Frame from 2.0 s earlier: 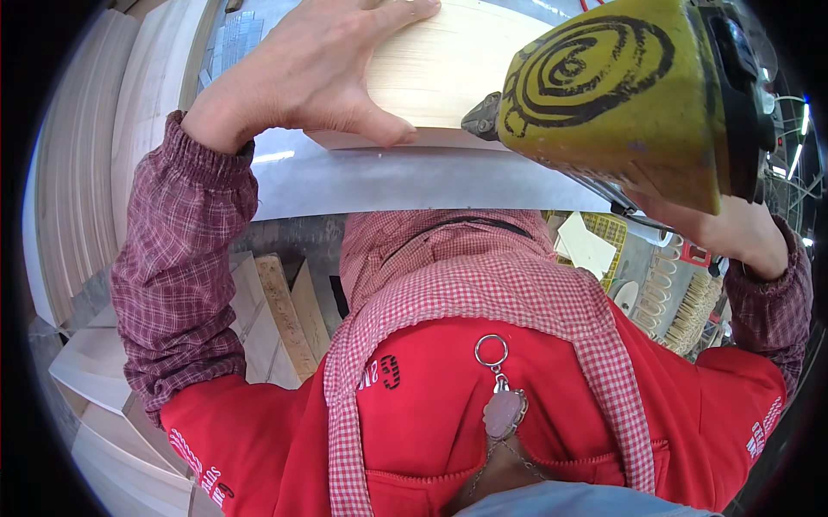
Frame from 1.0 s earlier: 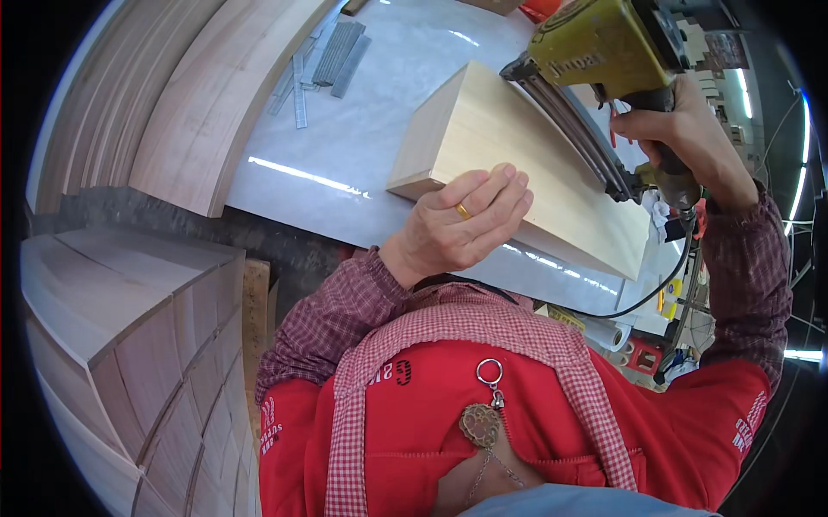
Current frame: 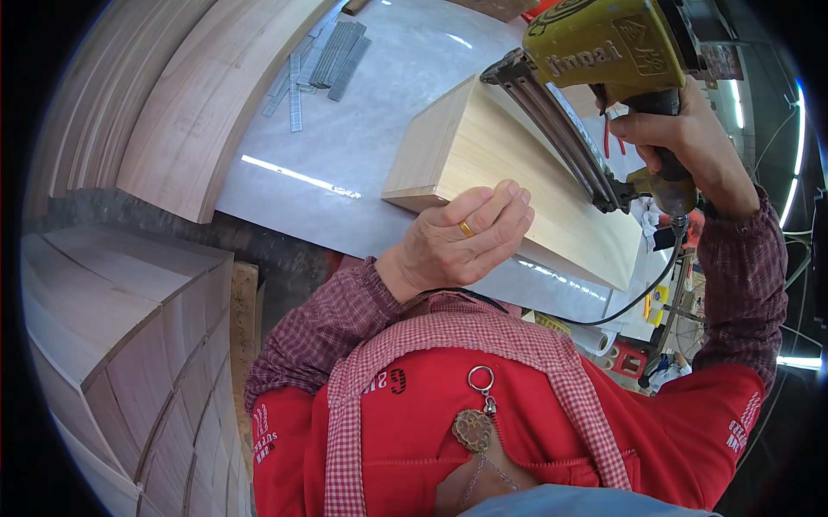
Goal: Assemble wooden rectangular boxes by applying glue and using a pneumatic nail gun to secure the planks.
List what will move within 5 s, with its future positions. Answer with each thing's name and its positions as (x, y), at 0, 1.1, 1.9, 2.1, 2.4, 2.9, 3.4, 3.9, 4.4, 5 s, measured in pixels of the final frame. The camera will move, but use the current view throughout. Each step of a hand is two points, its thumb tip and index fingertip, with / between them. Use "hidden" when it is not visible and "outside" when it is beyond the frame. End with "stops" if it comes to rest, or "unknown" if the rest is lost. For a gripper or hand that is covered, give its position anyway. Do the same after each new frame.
yellow pneumatic nail gun: (608, 84) (613, 138) (595, 173) (645, 197) (684, 249) (666, 286) (622, 278) (619, 267) (629, 283) (629, 283)
long rectangular wooden box: (511, 174) (502, 171) (498, 176) (516, 187) (516, 187) (558, 200) (577, 208) (577, 208) (533, 188) (470, 158)
left hand: (508, 224)/(527, 214) (509, 224)/(532, 215) (488, 232)/(512, 221) (433, 172)/(423, 134) (419, 194)/(420, 158) (525, 112)/(518, 100) (579, 173)/(564, 146) (548, 44)/(531, 36) (376, 23)/(335, 38) (394, 39)/(358, 57)
right hand: (617, 127)/(623, 117) (621, 205)/(628, 187) (612, 243)/(614, 205) (652, 248)/(652, 216) (681, 276)/(678, 264) (655, 295)/(652, 301) (616, 288)/(627, 284) (612, 277)/(626, 272) (596, 265)/(602, 243) (604, 202)/(597, 200)

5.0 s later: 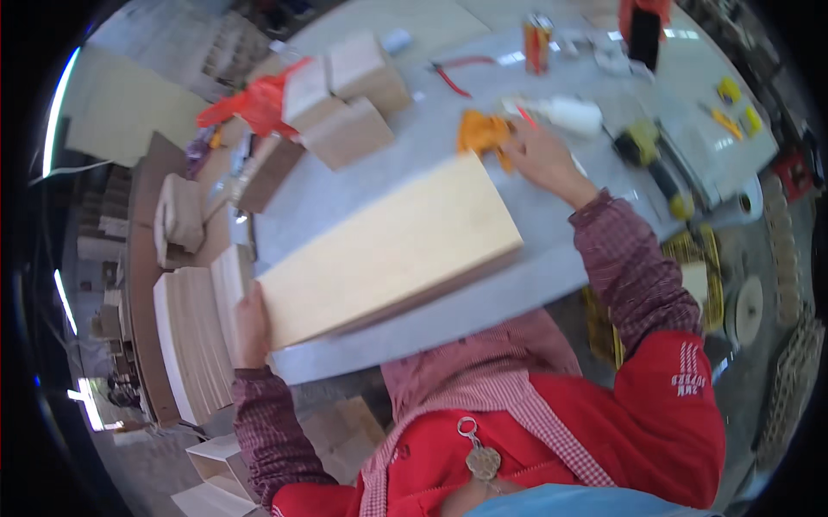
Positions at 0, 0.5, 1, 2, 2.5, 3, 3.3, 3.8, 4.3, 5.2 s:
long rectangular wooden box: (388, 252) (375, 268) (375, 297) (304, 354) (180, 460) (226, 480) (220, 475) (221, 483) (211, 493) (211, 493)
left hand: (254, 286)/(266, 295) (244, 297)/(266, 301) (271, 372)/(289, 370) (327, 441)/(298, 412) (240, 496)/outside outside (239, 516)/outside outside (319, 385)/(295, 374) (347, 170)/(323, 168)
right hand: (509, 145)/(512, 145) (490, 151)/(490, 180) (533, 223)/(520, 225) (400, 233)/(402, 216) (153, 453)/(150, 429) (179, 479)/(182, 468) (172, 481)/(177, 476) (178, 496)/(186, 484) (354, 224)/(370, 227) (391, 145)/(393, 132)

